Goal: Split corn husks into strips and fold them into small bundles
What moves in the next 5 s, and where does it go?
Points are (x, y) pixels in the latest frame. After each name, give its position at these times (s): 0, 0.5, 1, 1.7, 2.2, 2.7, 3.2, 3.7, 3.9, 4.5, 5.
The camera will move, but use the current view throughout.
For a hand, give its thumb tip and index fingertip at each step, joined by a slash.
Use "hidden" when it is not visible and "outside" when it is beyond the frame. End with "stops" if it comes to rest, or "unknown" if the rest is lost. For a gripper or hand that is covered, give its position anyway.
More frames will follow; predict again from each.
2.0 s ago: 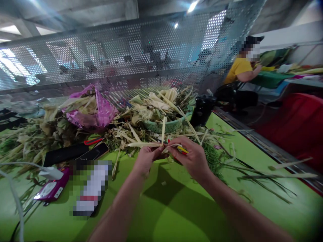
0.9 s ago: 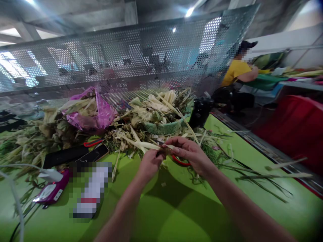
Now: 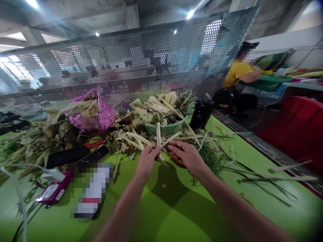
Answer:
pale corn husk strip bundle: (159, 148) (163, 153) (168, 153) (162, 153) (163, 154) (164, 156) (162, 155) (158, 149) (151, 147) (154, 149) (143, 146)
left hand: (161, 147)/(161, 152) (166, 161)/(167, 165) (171, 160)/(170, 161) (171, 158)/(168, 157) (167, 158)/(164, 161) (165, 160)/(163, 162) (165, 161)/(163, 162) (162, 149)/(161, 151) (153, 142)/(152, 145) (155, 143)/(155, 144) (142, 138)/(143, 140)
right hand: (168, 146)/(165, 146) (165, 155)/(163, 152) (166, 151)/(168, 148) (168, 152)/(166, 150) (168, 154)/(169, 155) (167, 155)/(167, 158) (168, 155)/(160, 152) (166, 157)/(160, 154) (158, 163)/(154, 162) (155, 157)/(153, 152) (154, 167)/(158, 166)

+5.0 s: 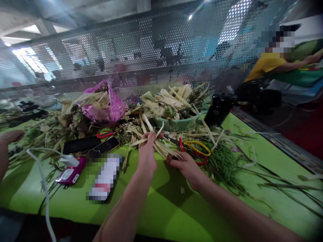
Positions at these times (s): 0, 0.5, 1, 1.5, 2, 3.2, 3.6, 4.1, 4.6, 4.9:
pale corn husk strip bundle: (154, 140) (172, 143) (173, 145) (180, 148) (176, 151) (184, 147) (182, 146) (174, 139) (171, 138) (168, 138)
left hand: (154, 132)/(154, 134) (174, 140)/(171, 144) (172, 137)/(169, 146) (183, 146)/(181, 153) (186, 155)/(185, 156) (182, 147)/(185, 155) (179, 144)/(181, 150) (174, 141)/(173, 137) (175, 141)/(171, 137) (170, 139)/(166, 137)
right hand: (165, 162)/(169, 161) (181, 142)/(182, 148) (183, 141)/(186, 147) (185, 141)/(185, 142) (187, 142)/(188, 128) (187, 140)/(188, 145) (191, 136)/(192, 135) (177, 152)/(181, 155) (180, 150)/(178, 152) (181, 151)/(181, 155)

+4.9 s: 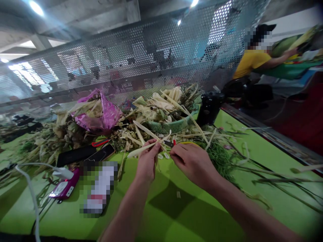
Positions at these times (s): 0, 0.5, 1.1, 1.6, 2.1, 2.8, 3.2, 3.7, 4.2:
pale corn husk strip bundle: (159, 142) (164, 141) (167, 146) (167, 147) (166, 145) (164, 144) (164, 143) (163, 145) (174, 150)
left hand: (160, 142)/(157, 141) (166, 146)/(164, 141) (165, 144)/(166, 145) (166, 145)/(164, 147) (162, 142)/(164, 144) (163, 142)/(162, 144) (166, 143)/(165, 149) (164, 144)/(161, 147) (179, 153)/(177, 155)
right hand: (172, 154)/(173, 158) (175, 144)/(169, 144) (176, 143)/(177, 145) (179, 140)/(180, 143) (169, 155)/(172, 153) (171, 149)/(167, 145) (170, 148)/(167, 146) (169, 150)/(169, 150) (174, 145)/(177, 151)

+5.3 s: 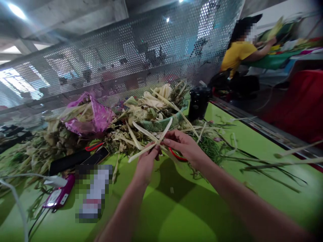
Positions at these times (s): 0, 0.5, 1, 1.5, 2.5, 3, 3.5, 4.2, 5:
pale corn husk strip bundle: (158, 143) (155, 143) (157, 144) (160, 148) (157, 144) (160, 150) (158, 148) (156, 144) (161, 144)
left hand: (160, 146)/(162, 147) (155, 142)/(156, 146) (157, 143)/(158, 147) (160, 145)/(160, 145) (156, 143)/(155, 145) (166, 149)/(165, 150) (160, 150)/(158, 152) (156, 143)/(157, 142) (164, 148)/(161, 145)
right hand: (163, 141)/(163, 138) (161, 148)/(162, 148) (162, 146)/(160, 142) (163, 145)/(163, 140) (161, 147)/(165, 147) (164, 146)/(159, 146) (160, 155)/(156, 155) (163, 147)/(160, 148) (164, 143)/(167, 144)

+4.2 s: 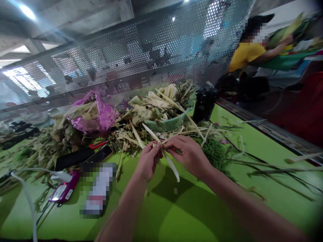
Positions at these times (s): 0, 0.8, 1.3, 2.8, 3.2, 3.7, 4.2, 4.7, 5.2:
pale corn husk strip bundle: (161, 145) (166, 144) (158, 143) (165, 150) (165, 150) (164, 152) (161, 148) (150, 143) (153, 143)
left hand: (161, 144)/(162, 142) (169, 148)/(166, 145) (158, 143)/(156, 145) (170, 155)/(166, 157) (167, 158)/(163, 159) (166, 160)/(167, 159) (168, 152)/(164, 155) (152, 139)/(151, 142) (154, 140)/(153, 143)
right hand: (167, 148)/(165, 148) (169, 144)/(172, 144) (168, 143)/(165, 141) (167, 148)/(167, 147) (168, 151)/(168, 154) (169, 153)/(160, 152) (172, 144)/(165, 141) (164, 152)/(159, 149) (158, 159)/(158, 162)

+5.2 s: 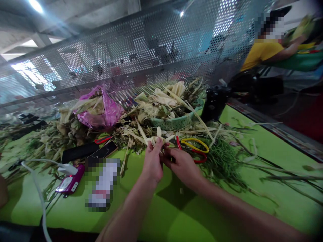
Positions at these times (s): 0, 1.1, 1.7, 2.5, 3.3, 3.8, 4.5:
pale corn husk strip bundle: (160, 141) (165, 145) (174, 147) (176, 151) (168, 142) (167, 141) (162, 142)
left hand: (161, 138)/(160, 141) (166, 139)/(163, 146) (174, 143)/(174, 149) (188, 159)/(188, 159) (166, 140)/(173, 141) (168, 141)/(170, 138) (160, 137)/(164, 136)
right hand: (164, 158)/(165, 161) (180, 141)/(182, 148) (179, 138)/(182, 144) (175, 147)/(176, 148) (183, 135)/(183, 133) (172, 148)/(175, 153) (169, 153)/(174, 157)

